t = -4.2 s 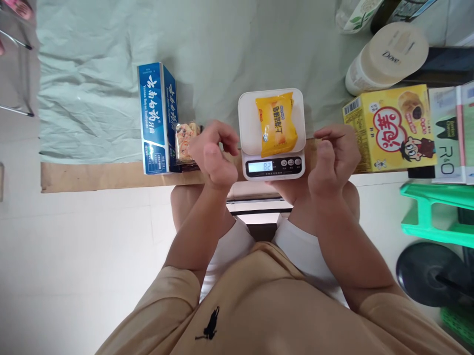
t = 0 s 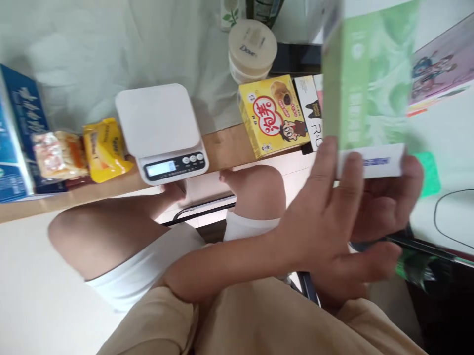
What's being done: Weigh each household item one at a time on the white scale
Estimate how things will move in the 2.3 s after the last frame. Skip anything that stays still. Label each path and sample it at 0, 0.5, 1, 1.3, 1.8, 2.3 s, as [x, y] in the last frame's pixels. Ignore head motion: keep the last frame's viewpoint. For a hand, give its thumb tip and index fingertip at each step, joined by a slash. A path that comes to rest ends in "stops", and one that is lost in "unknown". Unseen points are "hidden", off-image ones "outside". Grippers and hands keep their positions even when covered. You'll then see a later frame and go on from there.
green and white toothpaste box: [372, 81] [71, 121] [83, 105] [114, 107] stops
left hand: [414, 266]/[367, 156] [179, 226]/[130, 166] [150, 197]/[100, 142] [126, 199]/[92, 155] [139, 181]/[102, 137] [122, 212]/[88, 170]
right hand: [360, 196]/[387, 149] [161, 198]/[110, 154] unknown

